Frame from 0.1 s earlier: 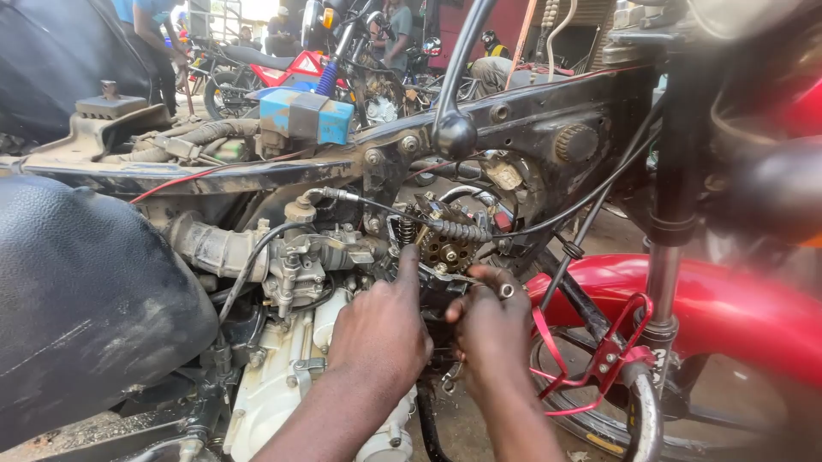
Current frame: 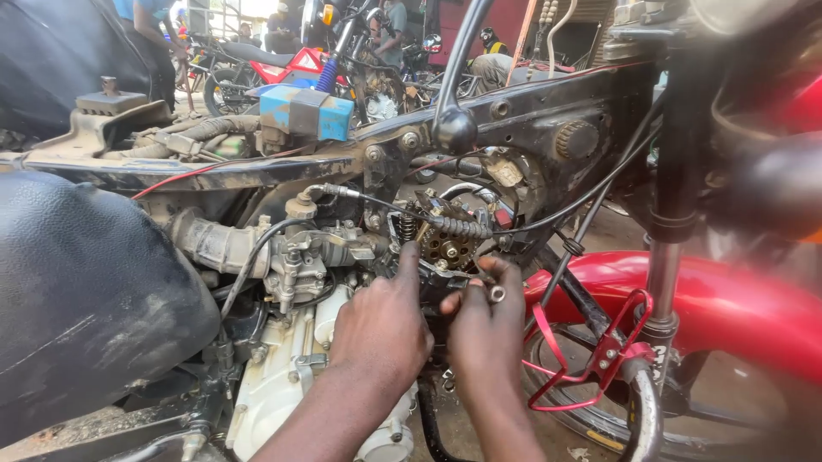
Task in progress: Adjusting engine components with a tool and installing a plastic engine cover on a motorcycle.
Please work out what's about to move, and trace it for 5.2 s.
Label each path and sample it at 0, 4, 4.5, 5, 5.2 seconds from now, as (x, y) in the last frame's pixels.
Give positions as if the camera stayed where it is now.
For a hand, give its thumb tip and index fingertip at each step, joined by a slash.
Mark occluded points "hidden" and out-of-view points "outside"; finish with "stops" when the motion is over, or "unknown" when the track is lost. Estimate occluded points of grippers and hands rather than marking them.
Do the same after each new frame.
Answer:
red-handled pliers: hidden hidden hidden (431, 377) (498, 276)
metal socket wrench: (496, 295) hidden hidden (449, 421) (489, 318)
left hand: (402, 325)/(413, 250) (357, 297)/(345, 295) (311, 338)/(343, 284) (334, 317)/(348, 302) (330, 327)/(347, 306)

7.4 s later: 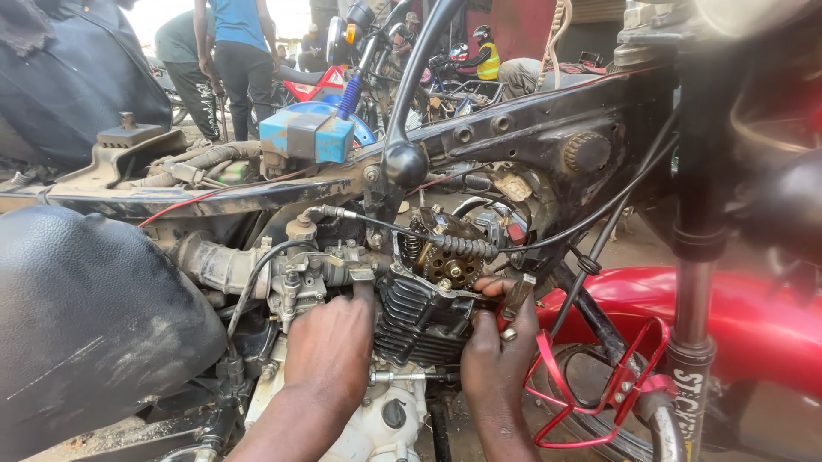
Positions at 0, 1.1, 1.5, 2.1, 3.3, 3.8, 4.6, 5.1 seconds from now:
left hand: (333, 349)/(354, 314) (325, 342)/(355, 328) (328, 337)/(354, 335) (324, 340)/(351, 338) (338, 341)/(358, 329) (341, 345)/(356, 324) (341, 327)/(351, 316) (344, 337)/(352, 311)

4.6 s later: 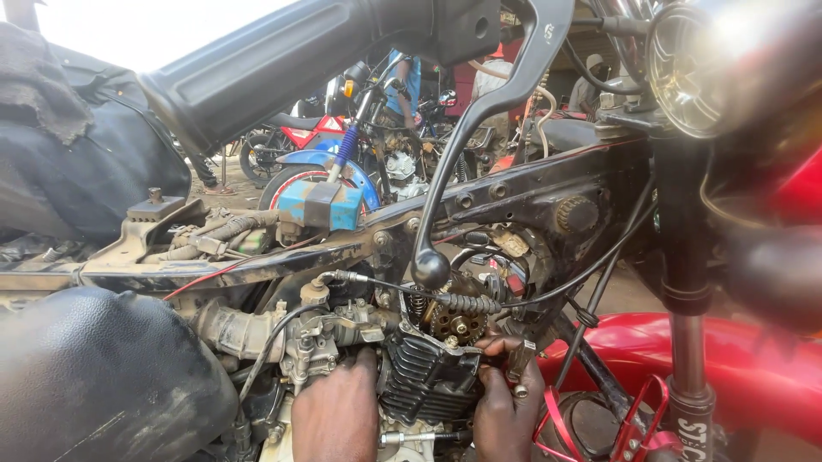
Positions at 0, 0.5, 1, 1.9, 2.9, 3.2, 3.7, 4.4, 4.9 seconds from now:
left hand: (351, 384)/(360, 373) (354, 395)/(361, 367) (350, 398)/(362, 369) (340, 395)/(363, 366) (341, 405)/(361, 366) (339, 401)/(362, 372) (336, 402)/(363, 372) (339, 405)/(364, 371) (344, 400)/(364, 373)

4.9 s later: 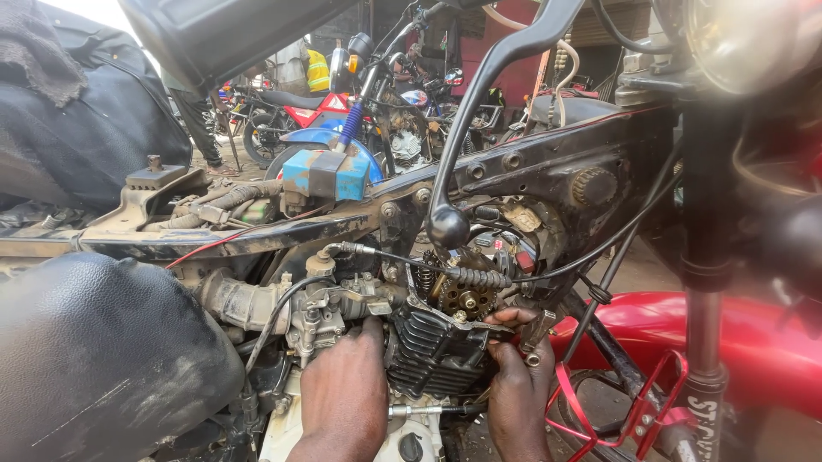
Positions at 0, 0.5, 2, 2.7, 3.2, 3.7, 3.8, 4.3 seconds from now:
left hand: (349, 373)/(369, 347) (348, 373)/(370, 355) (354, 375)/(373, 349) (348, 381)/(366, 342) (348, 376)/(368, 355) stops

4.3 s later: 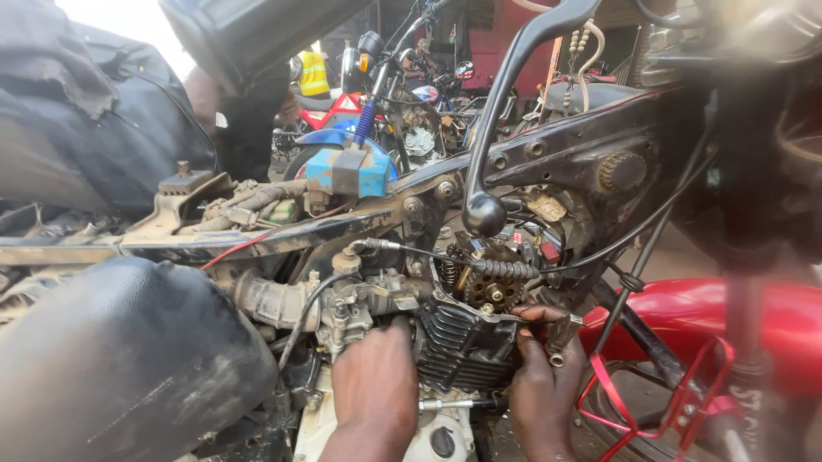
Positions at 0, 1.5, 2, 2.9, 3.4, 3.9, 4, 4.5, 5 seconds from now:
red-handled pliers: (557, 340) (555, 348) (526, 342) (543, 259) (540, 267) (541, 252) (540, 252) (545, 246) (553, 252)
metal socket wrench: (556, 359) (551, 368) (526, 361) (547, 268) (545, 278) (549, 262) (549, 265) (556, 257) (557, 262)
left hand: (382, 362)/(397, 353) (492, 278)/(495, 239) (476, 298)/(500, 242) (476, 297)/(488, 188) (468, 299)/(492, 193) (467, 302)/(494, 202) (469, 299)/(493, 202) (491, 281)/(502, 238) (502, 276)/(512, 267)
right hand: (522, 334)/(524, 319) (520, 340)/(523, 327) (520, 315)/(518, 301) (560, 283)/(514, 223) (529, 286)/(505, 250) (517, 276)/(505, 257) (516, 276)/(510, 265) (512, 275)/(517, 271) (516, 263)/(518, 270)

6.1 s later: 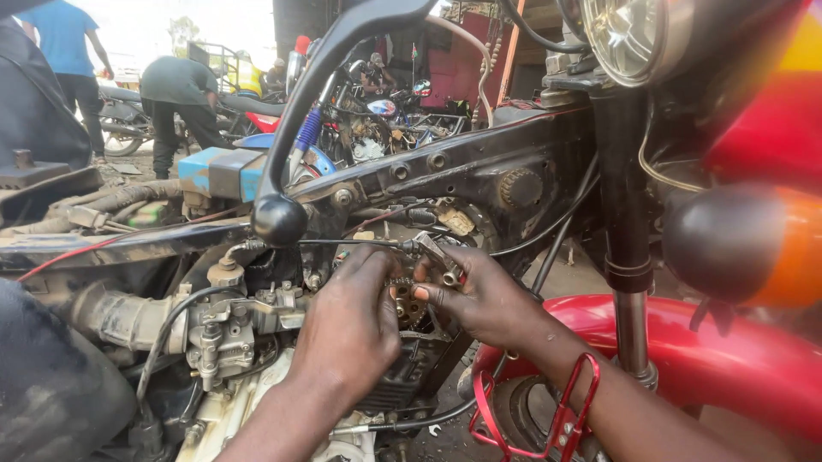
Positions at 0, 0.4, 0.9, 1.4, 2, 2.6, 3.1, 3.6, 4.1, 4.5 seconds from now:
red-handled pliers: (447, 266) (451, 265) (452, 264) (464, 286) (462, 271) stops
metal socket wrench: (450, 278) (454, 277) (453, 275) (480, 268) (468, 274) (459, 278) stops
left hand: (367, 309)/(395, 276) (354, 321)/(361, 306) (352, 340)/(360, 302) (342, 305)/(349, 295) (328, 292)/(364, 234) (333, 275)/(338, 282) (344, 274)/(341, 285) (350, 272)/(342, 279) (352, 277)/(348, 275) (354, 268)/(349, 275)
right hand: (414, 289)/(419, 284) (418, 283)/(419, 279) (418, 274)/(427, 282) (428, 274)/(438, 305) (433, 277)/(439, 293) (431, 276)/(435, 274) (441, 277)/(441, 291) (447, 282)/(443, 286) stops

